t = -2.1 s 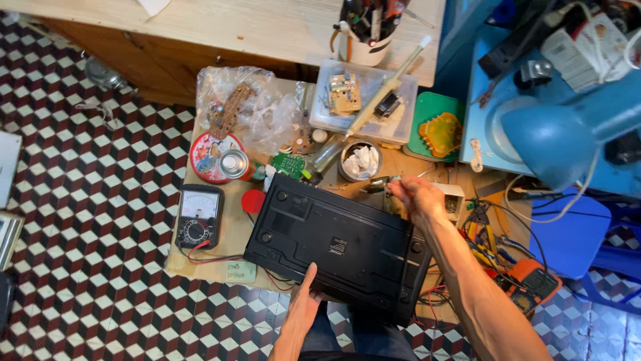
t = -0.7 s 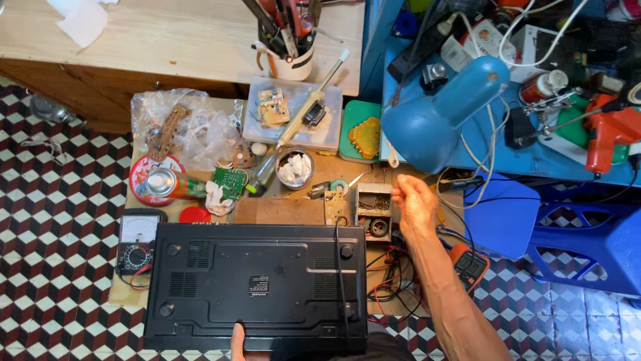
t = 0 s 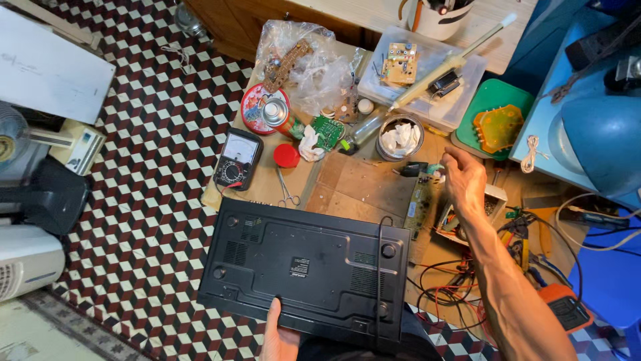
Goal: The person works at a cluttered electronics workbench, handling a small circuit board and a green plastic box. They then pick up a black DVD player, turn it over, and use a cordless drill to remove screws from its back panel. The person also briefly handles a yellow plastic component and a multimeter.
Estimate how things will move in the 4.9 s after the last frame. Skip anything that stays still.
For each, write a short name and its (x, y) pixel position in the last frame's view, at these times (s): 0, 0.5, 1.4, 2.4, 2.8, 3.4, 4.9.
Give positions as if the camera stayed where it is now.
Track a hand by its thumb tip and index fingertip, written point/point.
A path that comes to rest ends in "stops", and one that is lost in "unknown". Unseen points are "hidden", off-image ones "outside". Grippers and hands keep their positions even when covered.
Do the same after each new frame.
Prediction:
black DVD player: (302, 271) (273, 253) (290, 245) (370, 209) (396, 208) (437, 204) (447, 197)
long yellow circuit board: (419, 206) (417, 201) (443, 248) (558, 145) (559, 132) (571, 147) (607, 164)
blue desk lamp: (603, 135) (603, 135) (603, 135) (459, 121) (476, 147) (509, 130) (636, 86)
left hand: (274, 301)/(281, 293) (244, 280)/(252, 273) (283, 247)/(290, 237) (336, 233)/(337, 216) (356, 226)/(353, 210) (391, 216)/(384, 195) (398, 206)/(398, 196)
right hand: (446, 157)/(443, 154) (413, 232)/(407, 238) (428, 286)/(426, 271) (561, 180)/(596, 166) (565, 175)/(594, 161) (586, 181)/(608, 166) outside

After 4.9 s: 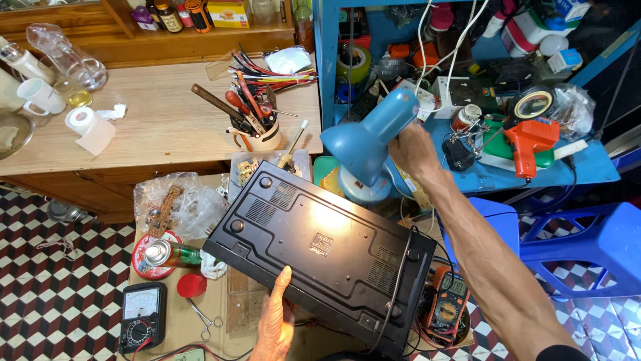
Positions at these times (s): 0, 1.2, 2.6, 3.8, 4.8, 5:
black DVD player: (320, 249) (306, 281) outside (239, 335) (233, 313) (242, 316)
long yellow circuit board: (408, 180) (428, 180) stops
blue desk lamp: (366, 142) (337, 165) stops
green and red spray can: (172, 255) (172, 255) (172, 255) (172, 255) (213, 127) (214, 133)
left hand: (286, 274)/(290, 266) (279, 308)/(282, 298) outside outside (225, 356)/(242, 342) (233, 354)/(250, 346)
right hand: (396, 135)/(392, 142) (390, 226)/(391, 222) outside (170, 270)/(171, 232) (183, 125)/(197, 108) unknown

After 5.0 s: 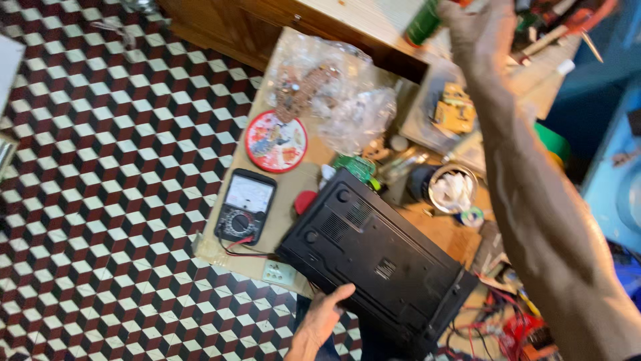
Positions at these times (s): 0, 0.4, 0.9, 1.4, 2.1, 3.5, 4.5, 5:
black DVD player: (381, 267) (390, 260) (404, 261) (419, 263) (407, 259) (444, 226) (440, 273) (413, 258)
green and red spray can: outside (428, 23) (428, 23) (428, 23) (428, 23) (427, 14) (433, 12) outside
red spray can cap: (304, 203) (304, 203) (304, 203) (304, 203) (309, 197) outside outside outside
small divided parts box: (507, 251) (507, 251) (499, 240) (526, 229) (544, 238) stops
left hand: (346, 289)/(347, 277) (358, 286)/(352, 271) (368, 288)/(355, 267) (384, 286)/(378, 275) (308, 210)/(311, 179) outside (494, 2)/outside (345, 255)/(329, 221)

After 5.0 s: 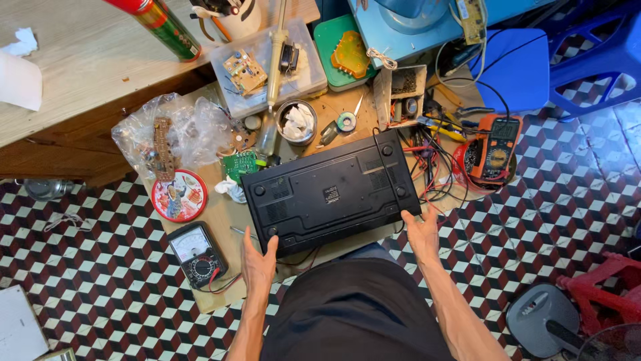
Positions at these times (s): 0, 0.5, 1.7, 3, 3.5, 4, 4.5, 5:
black DVD player: (330, 196) (324, 195) (330, 196) (330, 187) (330, 189) (342, 190) (326, 188) (329, 193)
left hand: (276, 237)/(247, 225) (269, 247)/(247, 232) (377, 232)/(360, 222) (391, 208)/(379, 199) (426, 181)/(420, 174) (385, 211)/(385, 206) (277, 269)/(277, 269) (262, 238)/(258, 240)
right hand: (404, 214)/(424, 207) (429, 190)/(422, 192) (453, 115)/(454, 103) (486, 152)/(525, 125) (525, 136)/(549, 114) (426, 202)/(421, 185) (404, 202)/(402, 185) (397, 219)/(415, 202)

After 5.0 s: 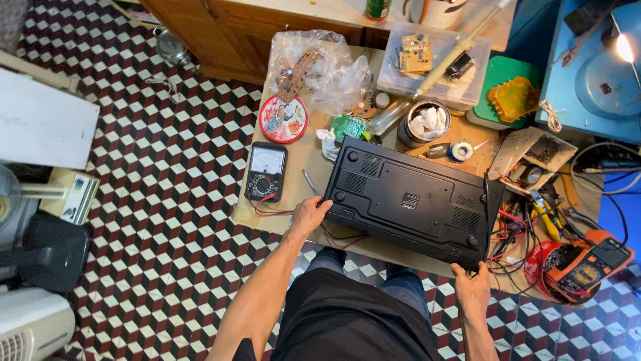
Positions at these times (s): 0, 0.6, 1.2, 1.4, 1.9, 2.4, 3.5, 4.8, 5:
black DVD player: (412, 203) (403, 211) (416, 211) (422, 209) (433, 210) (428, 219) (424, 248) (416, 215) (419, 208)
left hand: (330, 202)/(322, 202) (327, 204)/(325, 207) (339, 190)/(334, 195) (343, 184)/(340, 194) (346, 164)/(343, 174) (346, 178)/(346, 193) (351, 239)/(350, 219) (348, 201)/(345, 176) (351, 198)/(349, 169)
right hand: (456, 264)/(481, 260) (454, 263)/(477, 264) (484, 283)/(466, 276) (507, 279)/(489, 263) (564, 253)/(541, 243) (547, 265)/(526, 258) (512, 279)/(494, 265) (533, 246)/(515, 226) (532, 234)/(517, 222)

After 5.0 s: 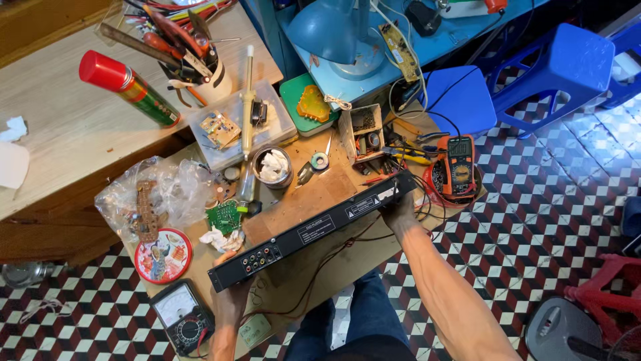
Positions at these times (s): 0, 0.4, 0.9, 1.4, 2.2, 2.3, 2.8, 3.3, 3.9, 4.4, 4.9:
black DVD player: (314, 231) (316, 224) (313, 230) (318, 224) (326, 214) (329, 214) (326, 207) (326, 206) (324, 208) (316, 205) (305, 229)
yellow-handled pliers: (409, 155) (409, 155) (409, 155) (409, 155) (409, 155) (409, 155) (409, 155) (409, 155) (401, 148) (400, 167) (400, 167)
left hand: (255, 272)/(233, 253) (266, 288)/(204, 259) (338, 234)/(325, 199) (343, 225)/(345, 201) (354, 191)/(348, 175) (353, 192)/(344, 178) (356, 190)/(341, 191) (357, 188)/(342, 188) (355, 188)/(340, 187) (351, 186)/(335, 185) (337, 231)/(321, 227)
right hand: (402, 177)/(387, 177) (407, 183)/(396, 185) (416, 208)/(393, 218) (443, 202)/(426, 211) (424, 142)/(420, 159) (423, 144)/(419, 157) (419, 166)/(412, 169) (407, 184)/(404, 178) (406, 156)/(406, 151) (422, 136)/(422, 145) (421, 63)/(417, 55)

